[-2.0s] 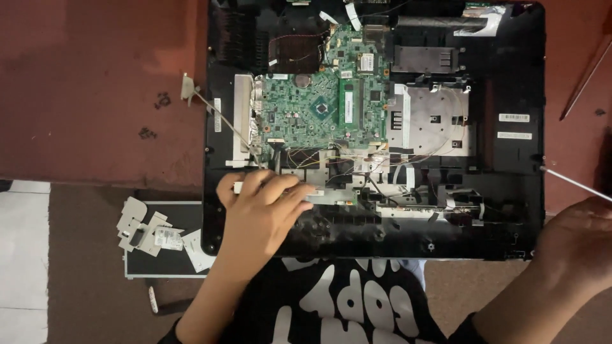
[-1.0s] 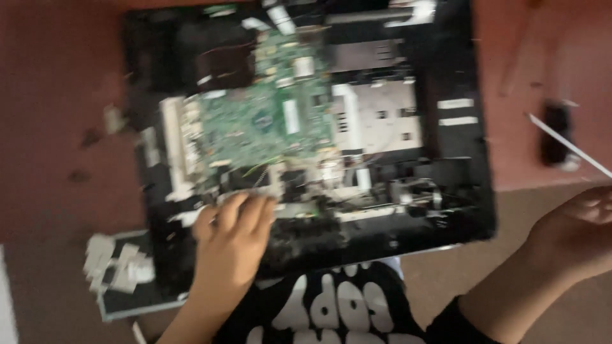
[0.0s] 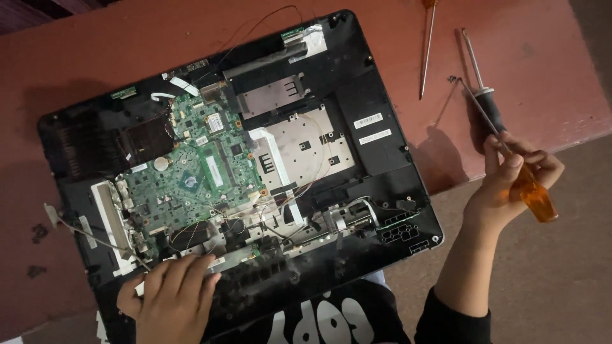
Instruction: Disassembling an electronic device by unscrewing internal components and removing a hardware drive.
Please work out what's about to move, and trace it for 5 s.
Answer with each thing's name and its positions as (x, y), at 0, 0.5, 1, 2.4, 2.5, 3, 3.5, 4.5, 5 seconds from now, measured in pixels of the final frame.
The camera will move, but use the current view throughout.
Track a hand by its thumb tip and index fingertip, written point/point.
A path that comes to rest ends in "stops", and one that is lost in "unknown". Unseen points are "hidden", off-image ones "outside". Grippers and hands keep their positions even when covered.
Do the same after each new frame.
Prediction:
long orange-handled screwdriver: (507, 151) (512, 145) (504, 144) (519, 167) (515, 160) (522, 160) (475, 153) (346, 231) (350, 248)
small black screw: hidden hidden hidden hidden (454, 87) (446, 88) (379, 142) (225, 267) (209, 278)
left hand: (215, 281)/(208, 259) (216, 282)/(207, 261) (215, 283)/(209, 263) (217, 280)/(210, 263) (216, 281)/(210, 264) (216, 281)/(209, 264) (198, 288)/(192, 278) (211, 281)/(202, 277) (183, 292)/(174, 288)
right hand: (518, 155)/(526, 163) (527, 146)/(533, 156) (517, 148)/(526, 154) (536, 169)/(539, 175) (534, 166)/(538, 170) (554, 168)/(546, 167) (527, 187)/(505, 172) (387, 209)/(366, 209) (392, 228)/(371, 233)

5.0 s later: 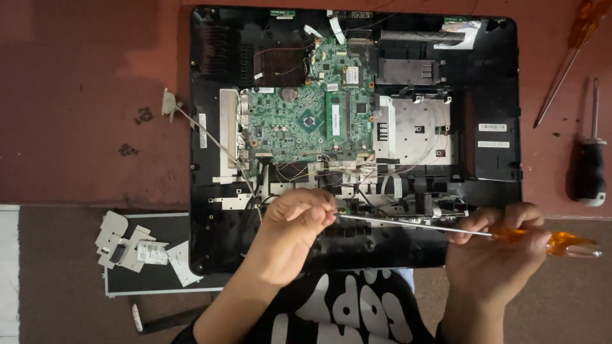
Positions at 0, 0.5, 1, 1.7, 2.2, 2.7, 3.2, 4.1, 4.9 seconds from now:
long orange-handled screwdriver: (473, 232) (465, 235) (466, 244) (489, 250) (522, 239) (529, 214) (486, 206) (458, 212) (453, 225)
small black screw: (336, 214) (328, 207) (319, 201) (345, 214) (365, 213) (388, 191) (359, 202) (352, 201) hidden
left hand: (323, 216)/(323, 209) (317, 209)/(320, 202) (311, 203)/(317, 197) (341, 215)/(343, 210) (348, 220)/(351, 226) (308, 206)/(316, 210) (308, 212)/(314, 215) (308, 211)/(318, 210) (366, 223)/(348, 206)
right hand: (540, 225)/(504, 224) (524, 241)/(500, 225) (531, 251)/(503, 239) (424, 243)/(426, 237) (427, 219)/(425, 220) (447, 199)/(440, 198) (401, 205)/(389, 198) (379, 207)/(369, 200) (356, 207)/(384, 218)

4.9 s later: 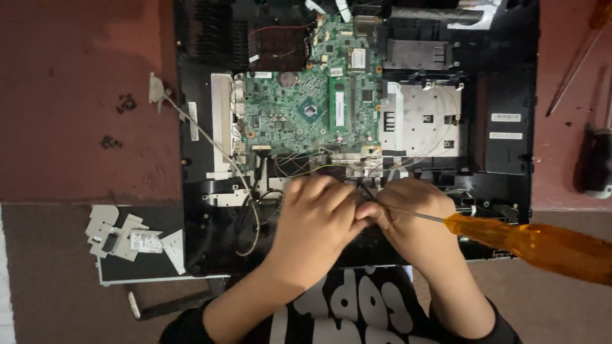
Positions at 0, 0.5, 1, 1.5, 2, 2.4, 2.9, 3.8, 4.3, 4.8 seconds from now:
long orange-handled screwdriver: (464, 226) (476, 256) (434, 217) (398, 237) (434, 261) (422, 277) (427, 271) (442, 288) (405, 263) hidden
left hand: (369, 220)/(351, 203) (356, 201)/(360, 207) (330, 199)/(349, 180) (380, 213)/(380, 214) (369, 208)/(399, 228) (409, 256)/(408, 252) (398, 249)/(424, 238) (420, 295)/(464, 251) (400, 233)/(421, 235) (375, 245)/(364, 248)
right hand: (360, 206)/(388, 216) (380, 224)/(377, 206) (361, 217)/(367, 201) (355, 211)/(354, 195) (439, 304)/(462, 250) (387, 279)/(444, 280) (476, 308)/(451, 276) outside/(486, 283) (411, 288)/(450, 241) (385, 310)/(403, 271)

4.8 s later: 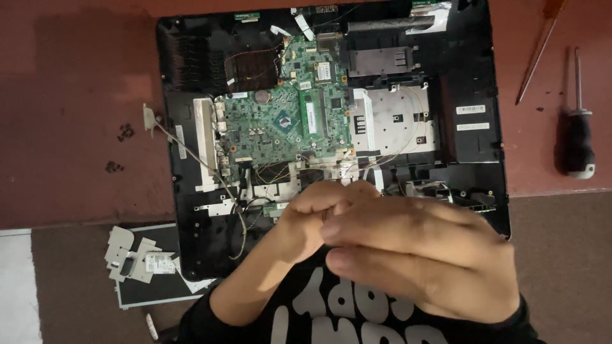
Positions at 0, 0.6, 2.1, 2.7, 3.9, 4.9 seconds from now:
long orange-handled screwdriver: hidden hidden outside outside (487, 155) (488, 170)
small black screw: hidden hidden (551, 93) (554, 91) (382, 198) (351, 204)
left hand: (343, 224)/(332, 227) (348, 229)/(390, 230) (261, 176)/(278, 166) (248, 177)/(262, 168) (372, 207)/(363, 188) (357, 206)/(347, 193)
right hand: (337, 270)/(340, 228) (348, 244)/(385, 227) (596, 110)/(583, 104) (602, 106)/(586, 103) (443, 170)/(425, 179) (415, 185)/(388, 192)

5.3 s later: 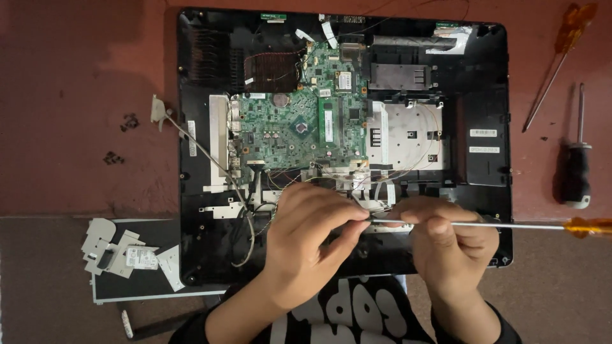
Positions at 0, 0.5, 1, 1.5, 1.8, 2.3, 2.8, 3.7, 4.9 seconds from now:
long orange-handled screwdriver: (526, 226) (527, 248) (496, 203) (395, 213) (385, 212) (368, 235) (317, 269) (302, 253) (251, 251)
small black screw: (369, 219) (362, 212) (343, 203) (279, 218) (278, 222) (276, 226) hidden hidden hidden
left hand: (367, 219)/(363, 214) (362, 209)/(359, 207) (331, 257)/(333, 246) (353, 283)/(340, 239) (350, 266)/(337, 246) (352, 281)/(336, 243) (288, 246)/(270, 235) (252, 236)/(273, 235) (243, 261)/(219, 238)
right hand: (437, 220)/(414, 219) (417, 225)/(394, 216) (396, 201)/(376, 200) (297, 220)/(289, 215) (297, 220)/(288, 224) (303, 225)/(275, 228) (281, 212)/(294, 225) (276, 228)/(290, 231) (275, 221)/(276, 235)

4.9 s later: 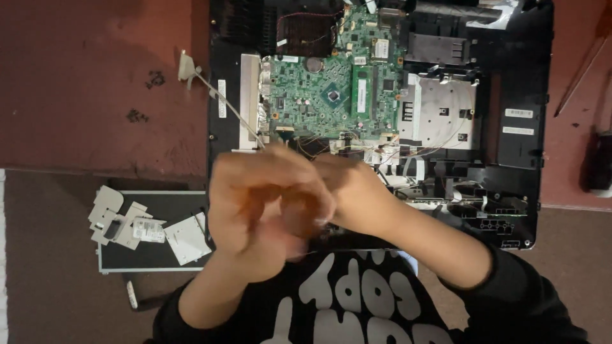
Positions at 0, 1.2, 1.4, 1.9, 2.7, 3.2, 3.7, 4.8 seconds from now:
long orange-handled screwdriver: (298, 210) (345, 241) (341, 275) (335, 220) (369, 269) (370, 227) (420, 252) (585, 222)
left hand: (313, 209)/(304, 176) (354, 280)/(346, 214) (353, 252)/(351, 253) (329, 226)/(344, 237) (354, 240)/(375, 243) (335, 193)/(357, 199) (326, 164)/(340, 159) (319, 190)/(304, 142)
right hand: (309, 189)/(310, 202) (352, 266)/(363, 243) (336, 306)/(379, 304) (348, 327)/(393, 240) (328, 307)/(388, 269) (341, 242)/(329, 207) (354, 222)/(335, 219) (556, 180)/(535, 150)

